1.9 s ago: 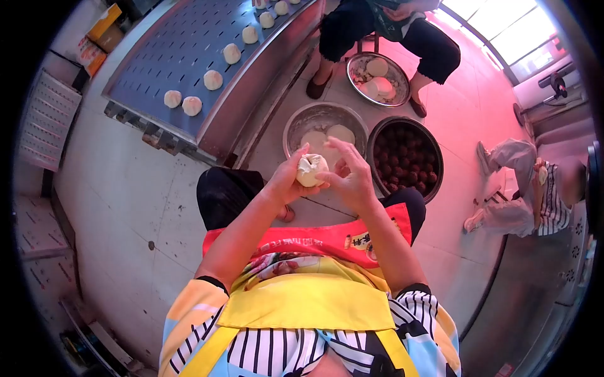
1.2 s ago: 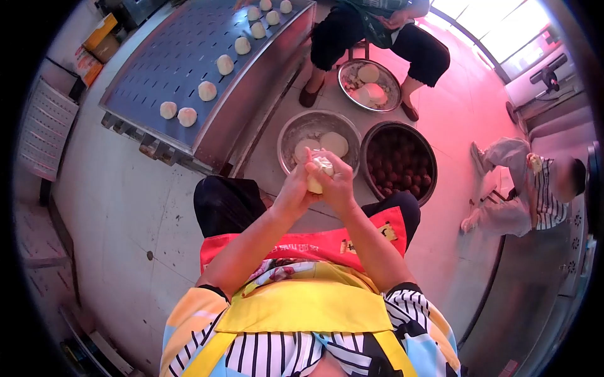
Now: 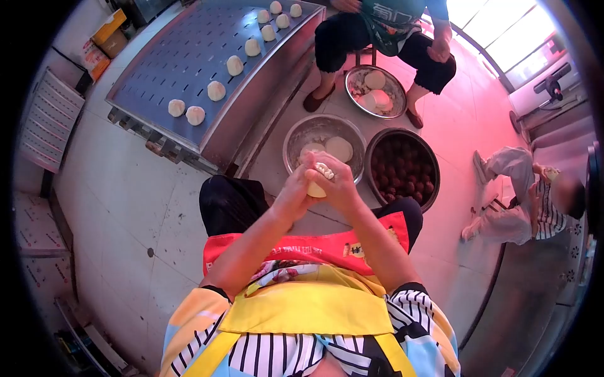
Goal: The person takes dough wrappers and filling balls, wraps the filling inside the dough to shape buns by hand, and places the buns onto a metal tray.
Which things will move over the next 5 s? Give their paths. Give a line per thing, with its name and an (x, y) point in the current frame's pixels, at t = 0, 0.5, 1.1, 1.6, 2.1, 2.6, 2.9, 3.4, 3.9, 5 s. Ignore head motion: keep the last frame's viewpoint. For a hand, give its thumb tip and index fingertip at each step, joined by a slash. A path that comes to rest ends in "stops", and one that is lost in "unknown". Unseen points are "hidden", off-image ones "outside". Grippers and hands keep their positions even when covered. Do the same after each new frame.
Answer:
white filled bun: (319, 181) (319, 178) (318, 181) (318, 186) (320, 182) (314, 176) (308, 180) (305, 170) (312, 153) (312, 148)
left hand: (308, 155)/(328, 162) (308, 154)/(326, 161) (303, 159)/(320, 162) (314, 163)/(327, 169) (309, 159)/(324, 162) (301, 154)/(315, 160) (298, 152)/(323, 165) (289, 145)/(316, 148) (313, 161)/(313, 139) (290, 143)/(312, 146)
right hand: (308, 172)/(309, 160) (307, 168)/(308, 155) (305, 173)/(305, 163) (308, 182)/(302, 172) (310, 171)/(307, 164) (308, 178)/(324, 156) (312, 181)/(316, 173) (321, 161)/(323, 156) (345, 130)/(348, 141) (297, 162)/(310, 135)

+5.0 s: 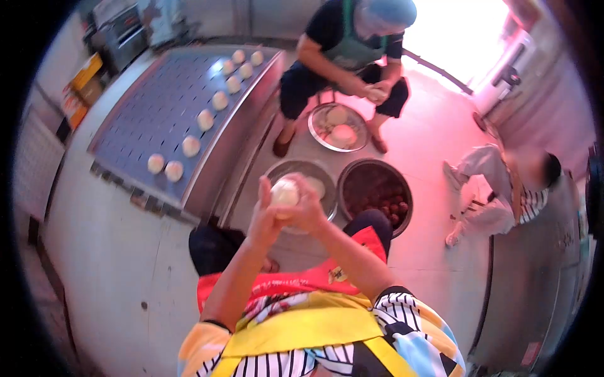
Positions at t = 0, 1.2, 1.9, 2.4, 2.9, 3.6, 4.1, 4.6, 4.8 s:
white filled bun: (285, 194) (291, 200) (291, 202) (285, 205) (282, 205) (278, 202) (264, 203) (245, 197) (221, 170)
left hand: (265, 193)/(285, 192) (264, 181)/(298, 194) (266, 182)/(296, 191) (261, 182)/(291, 191) (260, 183)/(291, 194) (252, 188)/(279, 188) (236, 191)/(269, 189) (224, 185)/(245, 181) (197, 175)/(215, 164)
right hand: (274, 209)/(282, 183) (282, 212)/(284, 186) (274, 211)/(282, 186) (273, 216)/(277, 185) (273, 218)/(276, 188) (264, 215)/(269, 181) (258, 217)/(256, 185) (244, 207)/(232, 186) (219, 177)/(213, 161)

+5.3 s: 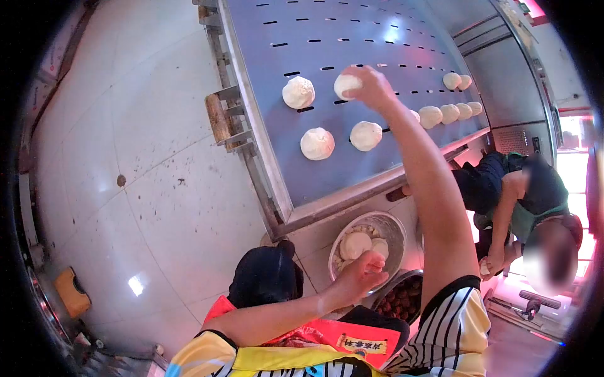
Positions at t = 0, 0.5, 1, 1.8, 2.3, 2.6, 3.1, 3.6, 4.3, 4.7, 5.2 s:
round white dough wrapper: (378, 249) (378, 249) (378, 249) (378, 249) (378, 249) (378, 249) (378, 249) (375, 250) (400, 279) (402, 287) (399, 293)
left hand: (385, 276)/(383, 263) (376, 270)/(374, 263) (376, 274)/(376, 266) (376, 275)/(376, 267) (381, 275)/(382, 265) (387, 270)/(391, 263) (405, 278)/(404, 271) (407, 286)/(407, 280) (422, 281)/(423, 285) (427, 312)/(429, 302) (426, 296)/(429, 294)
right hand: (346, 95)/(344, 73) (345, 99)/(334, 78) (343, 97)/(341, 67) (343, 93)/(345, 66) (445, 128)/(462, 104) (403, 257)/(404, 258) (360, 270)/(370, 260) (363, 264)/(368, 259) (431, 305)/(429, 301) (438, 328)/(435, 322) (388, 317)/(397, 318)

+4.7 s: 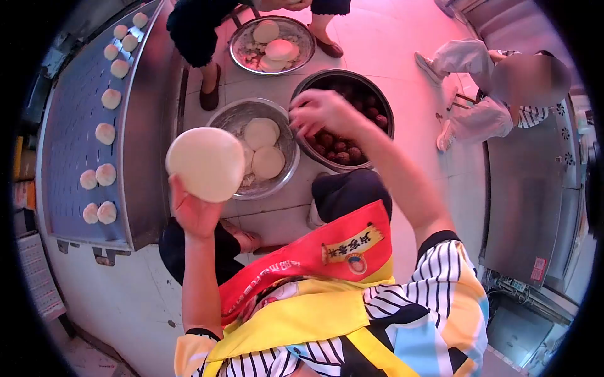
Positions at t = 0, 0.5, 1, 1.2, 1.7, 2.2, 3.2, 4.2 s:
round white dough wrapper: (206, 164) (239, 150) (252, 152) (251, 159) (222, 214) (230, 229) (237, 230) (232, 221)
dark red filling ball: hidden (365, 135) (338, 118) (271, 140) (207, 224) (216, 245) (230, 241) (226, 234)
left hand: (174, 176)/(194, 151) (204, 144)/(228, 125) (225, 141)/(247, 134) (218, 151)/(245, 139) (199, 233)/(203, 203) (208, 244)/(211, 221) (219, 235)/(226, 218) (220, 231)/(220, 210)
right hand: (293, 114)/(293, 112) (354, 138)/(363, 127) (332, 126)/(334, 109) (281, 155)/(265, 129) (231, 183)/(233, 181) (215, 215)/(221, 213) (230, 223)/(233, 219) (234, 226)/(234, 221)

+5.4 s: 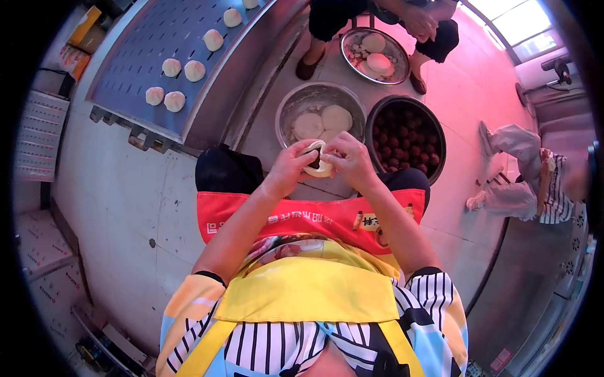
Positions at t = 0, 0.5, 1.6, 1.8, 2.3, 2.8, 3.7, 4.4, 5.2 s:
round white dough wrapper: (316, 159) (315, 151) (318, 164) (318, 165) (325, 156) (322, 152) (317, 156) (317, 158) (328, 152)
dark red filling ball: (313, 159) (313, 145) hidden hidden (324, 146) (323, 145) hidden hidden hidden
left hand: (316, 150)/(321, 142) (312, 143)/(315, 136) (319, 152)/(326, 146) (320, 153)/(326, 147) (319, 139)/(324, 135) (302, 127)/(328, 136) (303, 125)/(327, 143) (311, 125)/(330, 142) (318, 116)/(340, 130)
right hand: (324, 156)/(325, 153) (324, 153)/(331, 143) (327, 158)/(327, 154) (326, 160)/(327, 157) (333, 149)/(336, 145) (331, 151)/(331, 147) (323, 159)/(324, 155) (321, 149)/(321, 133) (316, 145)/(319, 126)

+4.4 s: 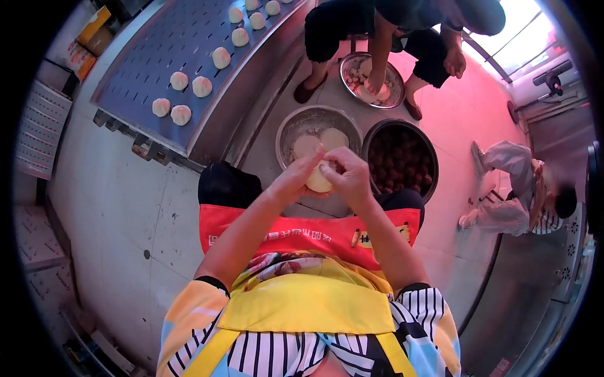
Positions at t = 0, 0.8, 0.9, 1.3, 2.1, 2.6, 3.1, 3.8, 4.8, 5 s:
round white dough wrapper: (320, 176) (331, 171) (329, 170) (327, 181) (325, 181) (326, 177) (324, 183) (326, 174) (320, 172) (312, 166)
left hand: (315, 146)/(332, 163) (323, 138)/(341, 152) (320, 142)/(341, 156) (322, 142)/(340, 161) (317, 151)/(335, 161) (317, 150)/(334, 156) (323, 155)/(337, 166) (312, 148)/(331, 154) (305, 146)/(326, 152) (297, 142)/(316, 150)
right hand: (324, 169)/(325, 154) (321, 164)/(323, 147) (319, 168)/(320, 151) (317, 174)/(316, 153) (315, 176)/(317, 163) (315, 168)/(318, 161) (316, 178)/(309, 168) (313, 167)/(310, 157) (308, 163)/(310, 148) (311, 163)/(324, 137)

